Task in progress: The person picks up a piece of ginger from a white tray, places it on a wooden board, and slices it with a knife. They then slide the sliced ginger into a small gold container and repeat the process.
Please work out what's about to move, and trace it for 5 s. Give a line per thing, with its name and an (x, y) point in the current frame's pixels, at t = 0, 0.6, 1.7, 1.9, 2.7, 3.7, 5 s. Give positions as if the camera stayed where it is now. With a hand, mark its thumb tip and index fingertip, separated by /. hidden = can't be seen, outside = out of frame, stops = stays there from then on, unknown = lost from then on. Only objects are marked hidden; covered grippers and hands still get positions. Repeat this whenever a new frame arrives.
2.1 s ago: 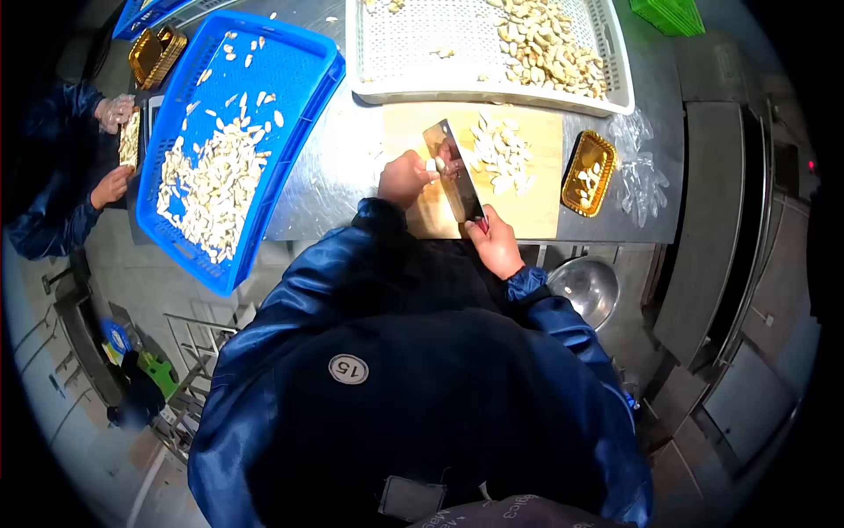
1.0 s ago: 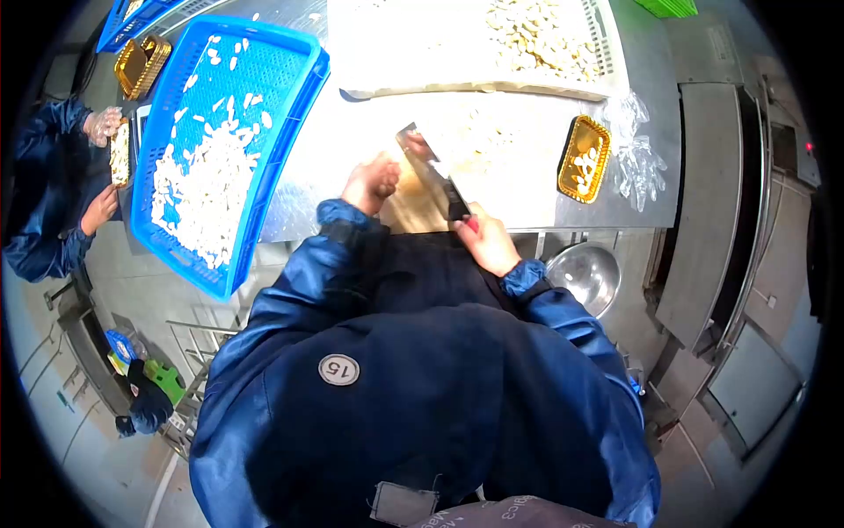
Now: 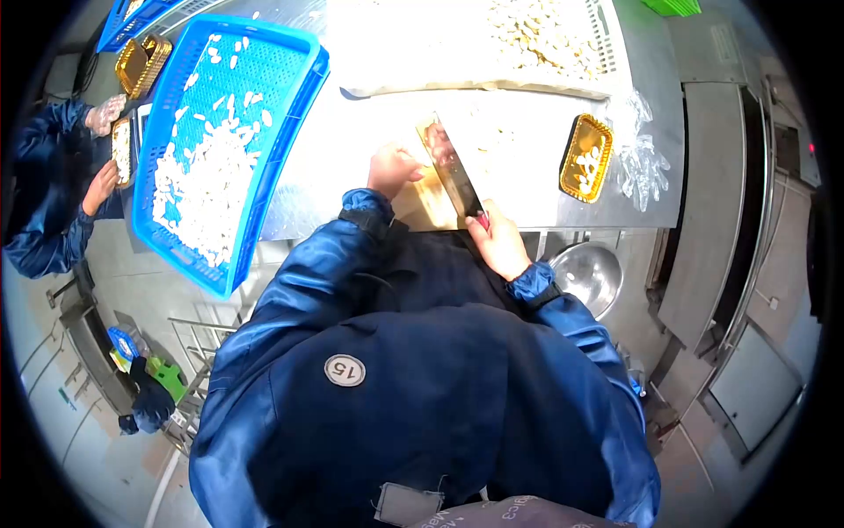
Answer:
cleaver with red handle: (451, 169) (447, 167) (433, 173) (433, 176) (499, 166) (516, 181) (377, 149)
pile of ginger slices: (496, 139) (496, 139) (496, 139) (496, 139) hidden (513, 135) hidden
left hand: (419, 159)/(414, 159) (424, 159)/(418, 162) (402, 165)/(403, 172) (405, 165)/(401, 173) (464, 119)/(489, 137) (526, 161)/(525, 143) (315, 219)/(288, 186)
right hand: (471, 221)/(478, 212) (463, 213)/(471, 209) (454, 222)/(462, 212) (453, 223)/(460, 213) (512, 219)/(512, 225) (537, 212)/(539, 217) (420, 201)/(429, 206)

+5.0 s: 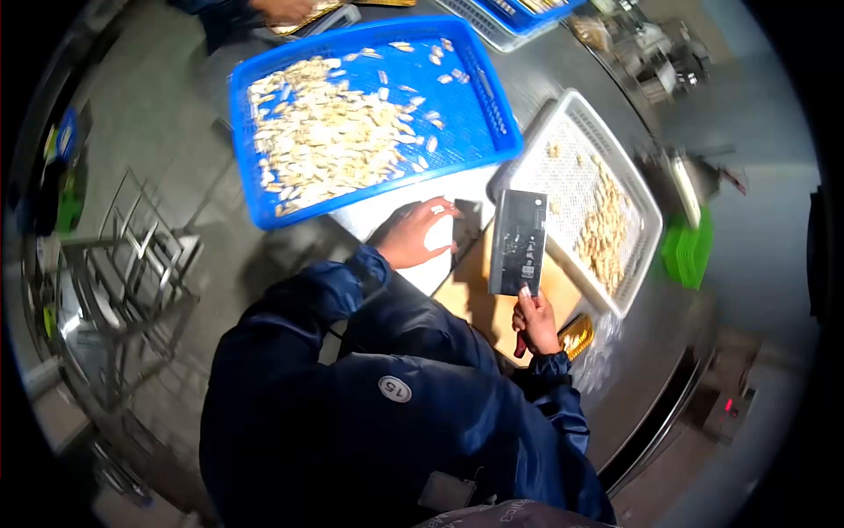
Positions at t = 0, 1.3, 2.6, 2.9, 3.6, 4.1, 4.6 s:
cleaver with red handle: (518, 242) (524, 284) (563, 346) (561, 347) (554, 326) (547, 304) (525, 303)
left hand: (444, 243)/(451, 207) (535, 278)/(543, 258) (490, 266)/(492, 259) (497, 287)/(500, 282) (491, 276)/(490, 268) (499, 222)/(495, 216) (558, 157)/(561, 138)
right hand: (519, 288)/(518, 295) (504, 309)/(503, 311) (542, 370)/(537, 375) (542, 373)/(537, 376) (539, 357)/(534, 361) (539, 340)/(537, 345) (518, 338)/(522, 332)

